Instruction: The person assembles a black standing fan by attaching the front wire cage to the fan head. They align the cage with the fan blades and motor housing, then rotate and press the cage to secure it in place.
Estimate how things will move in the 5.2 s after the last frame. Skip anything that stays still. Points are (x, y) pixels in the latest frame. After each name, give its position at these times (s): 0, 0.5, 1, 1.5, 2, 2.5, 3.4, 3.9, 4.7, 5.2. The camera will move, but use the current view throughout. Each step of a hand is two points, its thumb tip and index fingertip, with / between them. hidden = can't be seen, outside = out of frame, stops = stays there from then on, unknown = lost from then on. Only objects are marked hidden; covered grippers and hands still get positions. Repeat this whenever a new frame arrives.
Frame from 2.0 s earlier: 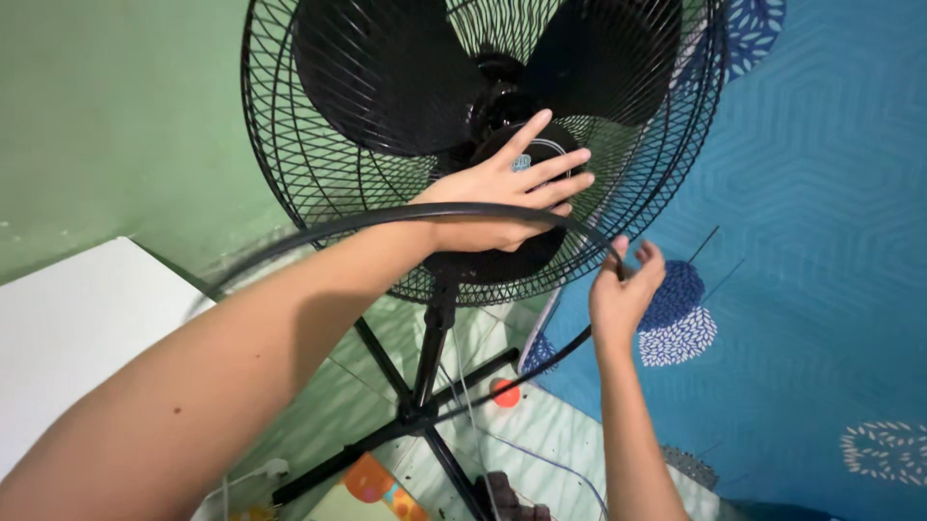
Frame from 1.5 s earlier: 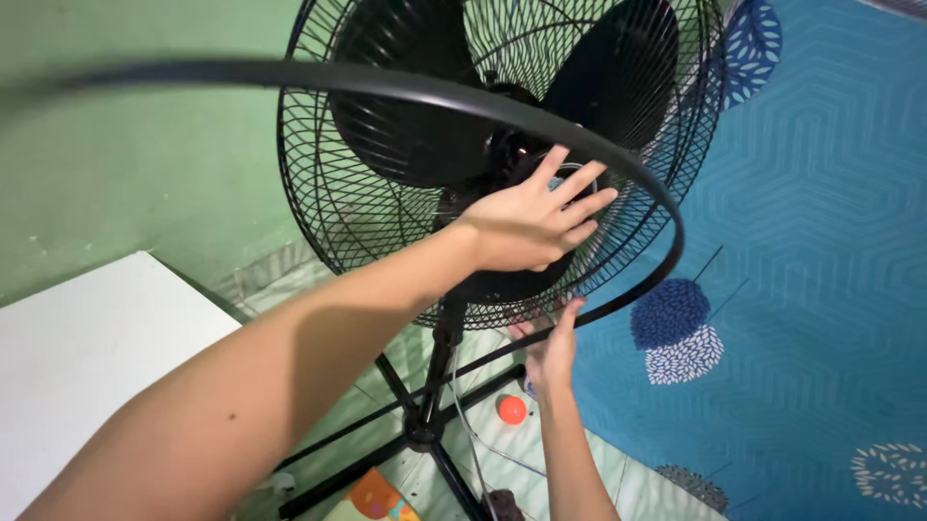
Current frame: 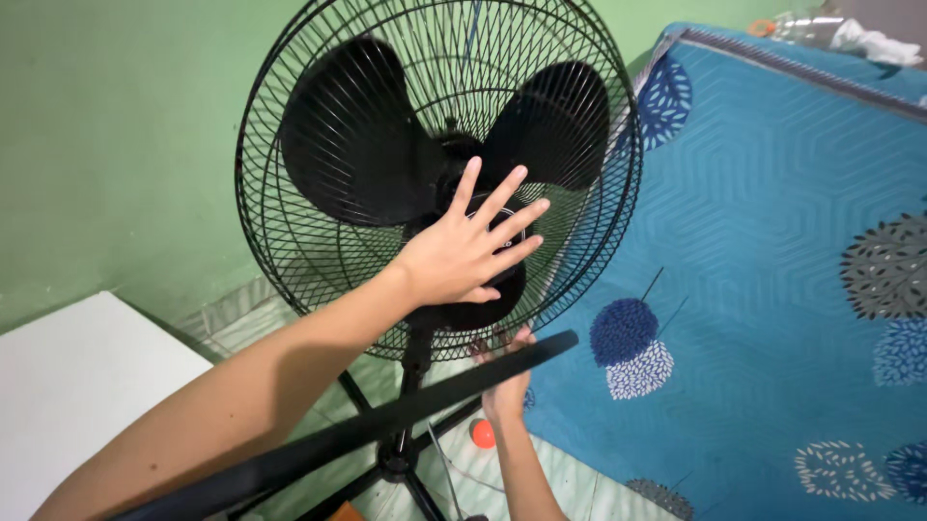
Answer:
black plastic fan rim ring: (435, 397) (450, 394) (453, 387) (429, 329) (435, 330) (432, 313) (439, 279) (472, 381) (468, 361) (440, 65)
left hand: (494, 303)/(539, 239) (508, 299)/(539, 251) (506, 296)/(537, 250) (505, 285)/(534, 241) stops
right hand: (528, 333)/(515, 333) (539, 340)/(527, 341) (530, 346)/(524, 346) (547, 331)/(531, 328) (563, 321)/(549, 323) (574, 316)/(565, 316) (569, 319)/(563, 310) (579, 325)/(571, 314) (572, 327)/(558, 326) (629, 181)/(636, 222)

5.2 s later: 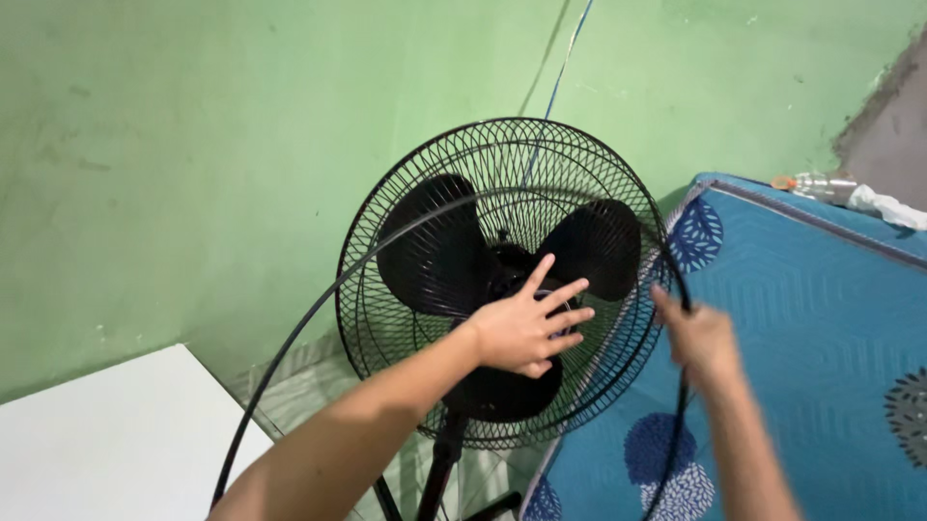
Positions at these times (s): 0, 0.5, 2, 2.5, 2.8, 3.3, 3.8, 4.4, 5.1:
black front wire fan cage: (503, 285) (500, 284) (490, 276) (492, 272) (500, 271) (499, 267) (484, 299) (496, 294) (502, 284)
black plastic fan rim ring: (507, 190) (537, 96) (512, 117) (511, 118) (518, 129) (517, 122) (517, 122) (517, 122) (541, 129)
left hand: (546, 372)/(577, 338) (543, 370)/(572, 333) (535, 365)/(564, 326) (539, 360)/(567, 321) (542, 350)/(568, 314) (540, 357)/(568, 313) (540, 365)/(568, 322) (555, 322)/(584, 301) (524, 126)/(523, 129)
right hand: (661, 293)/(666, 329) (620, 123)/(615, 126) (563, 128)/(561, 129) (563, 131)/(555, 123) (561, 139)/(556, 136) (599, 142)/(616, 107) (544, 439)/(502, 422) (507, 435)/(513, 418) (453, 458)/(518, 417)

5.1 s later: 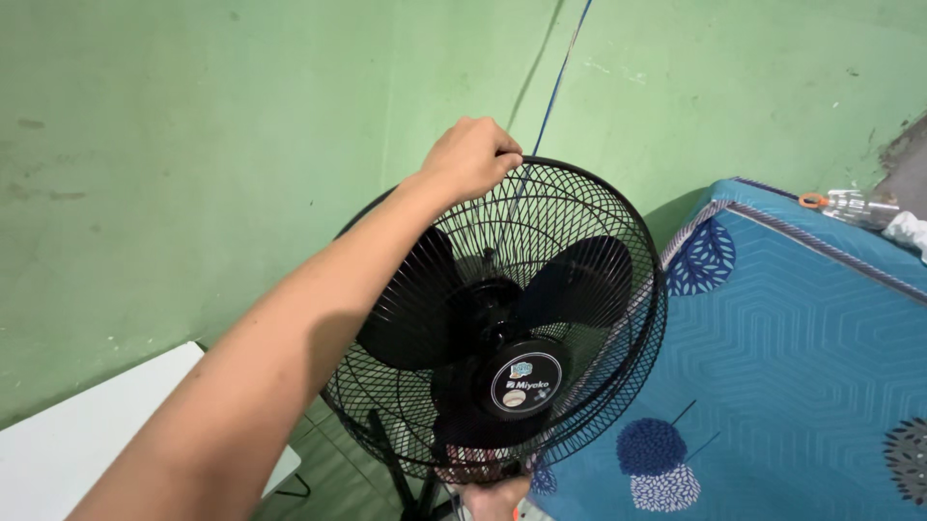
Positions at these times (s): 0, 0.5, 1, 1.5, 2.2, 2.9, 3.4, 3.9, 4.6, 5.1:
black front wire fan cage: (495, 321) (502, 317) (501, 316) (509, 307) (496, 321) stops
black plastic fan rim ring: (536, 159) (530, 159) (507, 165) (493, 158) (501, 164) (503, 169) (494, 166) (500, 171) (492, 172) (488, 165)
left hand: (515, 158)/(515, 157) (512, 159)/(507, 152) (490, 170)/(483, 165) (471, 170)/(469, 161) (469, 169)/(473, 164) (476, 178)/(478, 173) (461, 169)/(460, 172) (468, 175)/(475, 170) (458, 175)/(472, 170) (458, 178)/(458, 167)
right hand: (450, 478)/(516, 438) (531, 453)/(495, 424) (528, 453)/(496, 421) (526, 459)/(495, 426) (524, 466)/(488, 428) (520, 469)/(488, 436) (519, 465)/(486, 425) (519, 463)/(488, 431) stops

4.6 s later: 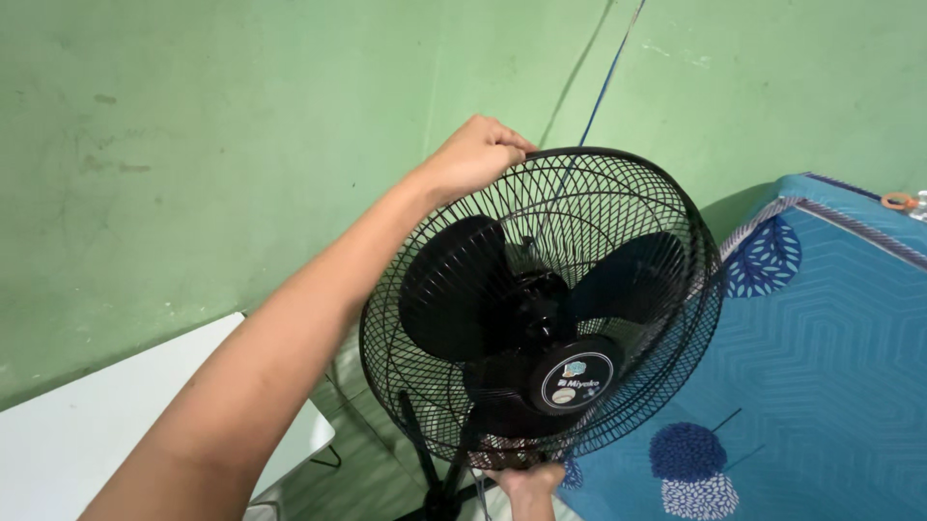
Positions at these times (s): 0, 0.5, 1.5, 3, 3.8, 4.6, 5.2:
black front wire fan cage: (543, 308) (546, 303) (552, 300) (592, 284) (556, 302) stops
black plastic fan rim ring: (558, 151) (555, 144) (558, 144) (515, 153) (519, 157) (524, 149) (522, 159)
left hand: (522, 153)/(536, 148) (523, 155)/(522, 145) (518, 151)/(519, 145) (466, 192)/(462, 176) (460, 187)/(459, 177) (457, 191)/(467, 175) (458, 199)/(479, 178)
right hand: (557, 448)/(523, 416) (562, 447)/(528, 416) (564, 443)/(529, 409) (586, 444)/(560, 422) (607, 449)/(558, 433) (615, 429)/(574, 415) (613, 422)/(569, 402)

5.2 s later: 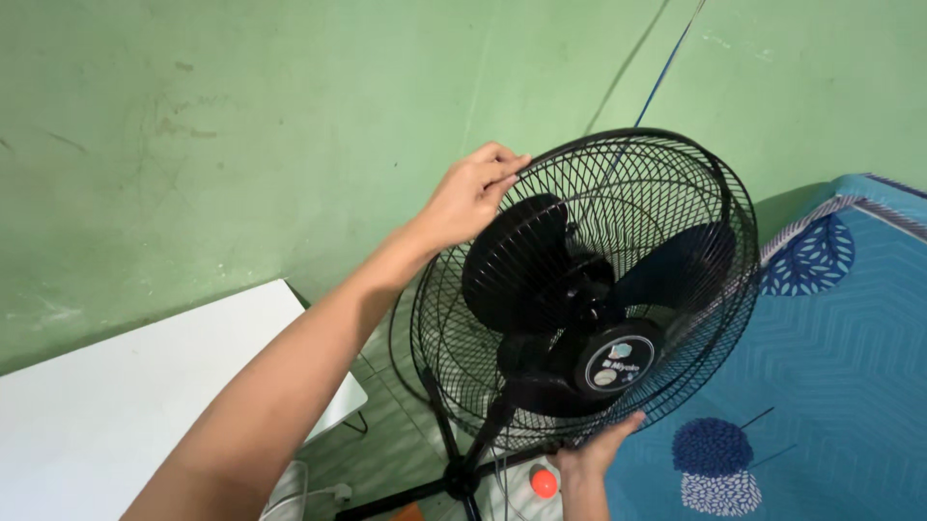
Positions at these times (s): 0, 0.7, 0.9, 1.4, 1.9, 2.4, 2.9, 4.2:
black front wire fan cage: (591, 289) (602, 284) (600, 281) (612, 275) (603, 280) (603, 278) (610, 281) (598, 294)
black plastic fan rim ring: (579, 142) (571, 141) (564, 139) (554, 136) (555, 141) (551, 145) (544, 148) (569, 146)
left hand: (511, 179)/(533, 159) (493, 191)/(509, 168) (490, 193)/(496, 175) (482, 194)/(484, 183) (475, 203)/(477, 186) (469, 215)/(473, 197) (466, 221)/(468, 203) (469, 232)/(463, 209)
right hand: (642, 414)/(597, 392) (653, 408)/(614, 381) (651, 410)/(610, 379) (652, 409)/(612, 376) (648, 409)/(610, 385) (644, 416)/(598, 389) (649, 415)/(607, 401) (639, 428)/(596, 430)

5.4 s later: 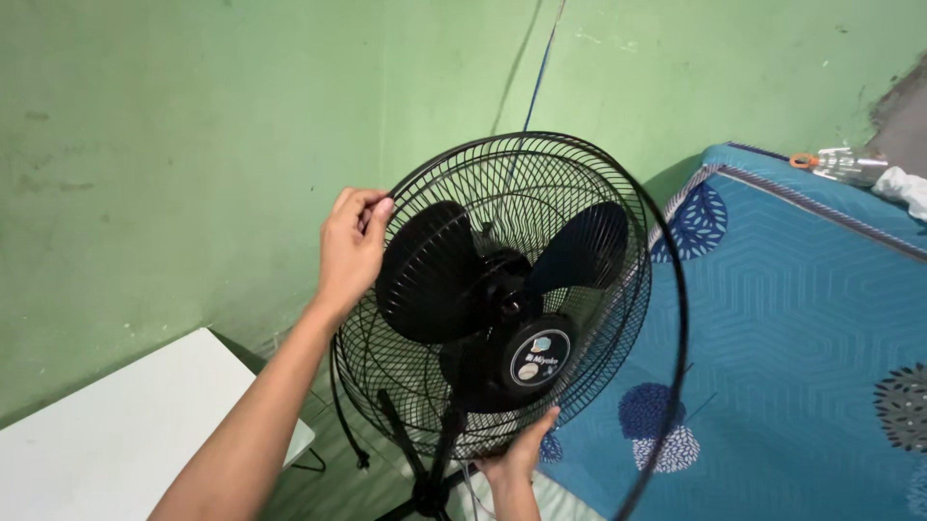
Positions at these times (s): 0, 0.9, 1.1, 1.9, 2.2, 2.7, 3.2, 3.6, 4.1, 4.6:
black front wire fan cage: (497, 301) (498, 295) (499, 288) (495, 294) (498, 294) (497, 296) (500, 292) (502, 289) (507, 293) (506, 279)
black plastic fan rim ring: (500, 137) (487, 124) (482, 125) (485, 140) (486, 137) (475, 140) (476, 137) (480, 145) (439, 185) (458, 157)
left hand: (387, 201)/(386, 198) (394, 185)/(385, 186) (399, 185)/(388, 184) (390, 198)/(386, 200) (391, 193)/(386, 200) (398, 183)/(389, 191) (398, 188)/(391, 194) (405, 193)/(396, 195) (415, 207)/(406, 202) (411, 192)/(405, 186)
right hand: (560, 410)/(516, 400) (570, 402)/(536, 411) (571, 399)/(531, 400) (572, 402)/(534, 399) (571, 401)/(541, 409) (569, 406)/(534, 408) (581, 399)/(546, 405) (576, 392)/(533, 382) (574, 394)/(534, 378) (570, 386)/(536, 386)

